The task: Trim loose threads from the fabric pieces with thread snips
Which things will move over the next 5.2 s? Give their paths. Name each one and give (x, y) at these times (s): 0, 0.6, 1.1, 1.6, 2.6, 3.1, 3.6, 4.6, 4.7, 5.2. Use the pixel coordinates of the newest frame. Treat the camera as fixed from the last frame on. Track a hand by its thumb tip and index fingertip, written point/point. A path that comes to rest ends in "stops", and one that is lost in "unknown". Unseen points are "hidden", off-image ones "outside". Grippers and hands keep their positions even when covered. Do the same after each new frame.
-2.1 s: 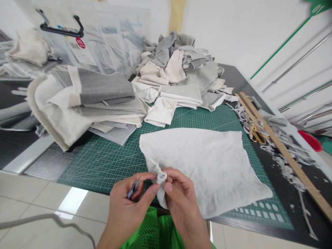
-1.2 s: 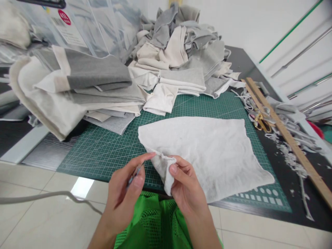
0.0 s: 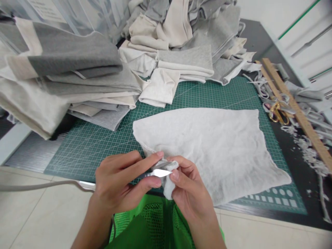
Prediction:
light grey fabric piece: (210, 152) (206, 151) (204, 152) (204, 154) (275, 186) (210, 140) (214, 144) (224, 158) stops
blue-handled thread snips: (156, 173) (159, 171) (160, 169) (161, 170) hidden hidden hidden (147, 182) stops
right hand: (171, 172)/(169, 163) (170, 171)/(168, 163) (171, 170)/(168, 164) (171, 171)/(169, 162) (174, 172)/(169, 163) (165, 157)/(159, 157) unknown

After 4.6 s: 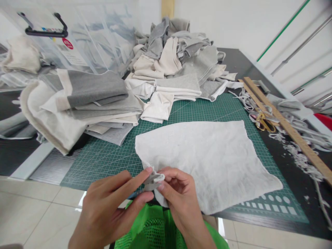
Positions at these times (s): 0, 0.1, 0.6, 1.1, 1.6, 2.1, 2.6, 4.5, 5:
light grey fabric piece: (206, 163) (206, 163) (209, 163) (210, 162) (211, 163) (213, 163) (212, 163) (220, 166) (210, 160)
blue-handled thread snips: (147, 185) (146, 186) (148, 185) (148, 182) (149, 183) (149, 181) (149, 179) (193, 178) (193, 184)
left hand: (145, 187)/(149, 171) (144, 187)/(150, 172) (145, 186)/(151, 172) (146, 182)/(148, 171) (148, 184)/(148, 174) (149, 183)/(149, 171) (147, 181)/(149, 171) (192, 180)/(195, 165) outside/(327, 175)
right hand: (156, 184)/(159, 177) (156, 184)/(159, 177) (156, 181)/(157, 177) (159, 179)/(157, 176) (159, 177)/(158, 176) (160, 177)/(160, 175) (160, 177)/(160, 175) (162, 176)/(159, 176) (162, 172)/(158, 169)

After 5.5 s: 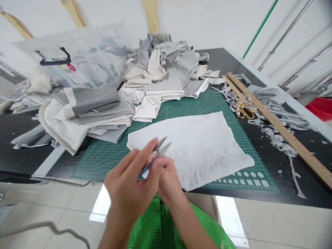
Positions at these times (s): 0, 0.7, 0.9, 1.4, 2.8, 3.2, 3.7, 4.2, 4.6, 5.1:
blue-handled thread snips: (154, 156) (135, 164) (136, 164) (138, 165) (139, 162) (140, 160) (134, 158) (132, 163) (134, 164) (143, 162)
left hand: (164, 157)/(160, 140) (135, 166)/(135, 156) (136, 166)/(135, 156) (136, 167)/(137, 157) (136, 165)/(139, 153) (137, 164)/(139, 154) (133, 162)/(135, 152) (138, 161)/(138, 153) (140, 161)/(141, 155) (150, 159)/(150, 154)

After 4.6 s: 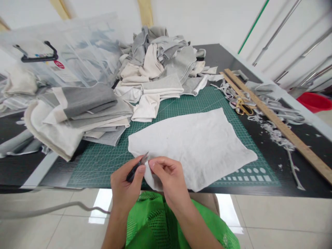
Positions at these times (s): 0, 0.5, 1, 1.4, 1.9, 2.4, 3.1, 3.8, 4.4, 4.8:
blue-handled thread snips: (137, 167) (146, 165) (145, 166) (144, 166) (144, 167) (143, 166) (138, 167) (132, 172) (135, 174) (136, 175)
left hand: (143, 165)/(144, 158) (153, 162)/(152, 156) (150, 163)/(149, 157) (150, 163)/(150, 156) (150, 163)/(149, 157) (150, 162)/(150, 155) (144, 167)/(145, 157) (139, 169)/(141, 165) (146, 170)/(147, 167) (147, 170)/(148, 169)
right hand: (148, 161)/(147, 164) (233, 142)/(233, 140) (305, 132)/(305, 128) (290, 136)/(286, 125) (235, 141)/(234, 127) (157, 164)/(163, 170) (155, 170)/(154, 170) (152, 171)/(151, 169) (152, 168)/(148, 169) (156, 167)/(152, 171)

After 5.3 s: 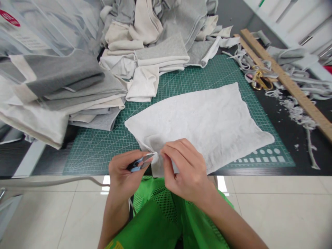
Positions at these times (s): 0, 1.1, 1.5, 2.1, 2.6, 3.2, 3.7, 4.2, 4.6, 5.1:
light grey fabric piece: (197, 127) (196, 126) (199, 122) (200, 122) (198, 123) (192, 134) (192, 134) (192, 134) (192, 134) (185, 129)
blue-handled thread snips: (139, 163) (139, 161) (143, 162) (160, 154) (160, 152) (131, 173) (118, 173) (124, 173) (139, 173) (134, 173)
left hand: (151, 157)/(151, 160) (148, 157)/(148, 145) (151, 167)/(149, 145) (157, 163)/(162, 146) (158, 161)/(160, 148) (135, 172)/(132, 160) (123, 173)/(111, 159) (128, 171)/(124, 158) (140, 172)/(138, 161) (135, 172)/(132, 161)
right hand: (168, 156)/(157, 156) (173, 148)/(172, 154) (177, 144)/(176, 151) (177, 146)/(175, 154) (180, 144)/(178, 151) (239, 127)/(241, 129) (305, 89)/(313, 80) (287, 99)/(290, 83) (173, 162)/(170, 155) (163, 158)/(152, 157)

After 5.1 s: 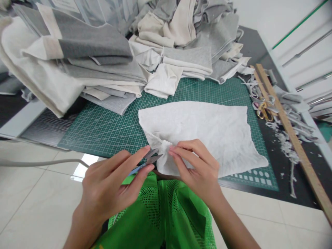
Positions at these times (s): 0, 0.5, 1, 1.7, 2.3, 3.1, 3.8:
light grey fabric piece: (201, 133) (204, 133) (205, 133) (204, 134) (202, 140) stops
blue-handled thread snips: (145, 162) (159, 160) (178, 157) (180, 156) (146, 165) (144, 168) (139, 165)
left hand: (144, 162)/(147, 150) (155, 164)/(161, 150) (167, 164)/(179, 148) (170, 164)/(181, 150) (144, 164)/(149, 152) (142, 166)/(148, 153) (143, 163)/(146, 149)
right hand: (174, 155)/(168, 151) (183, 151)/(180, 153) (190, 156)/(187, 156) (191, 155)/(186, 155) (297, 148)/(297, 155) (286, 126)/(285, 125) (295, 124)/(299, 125)

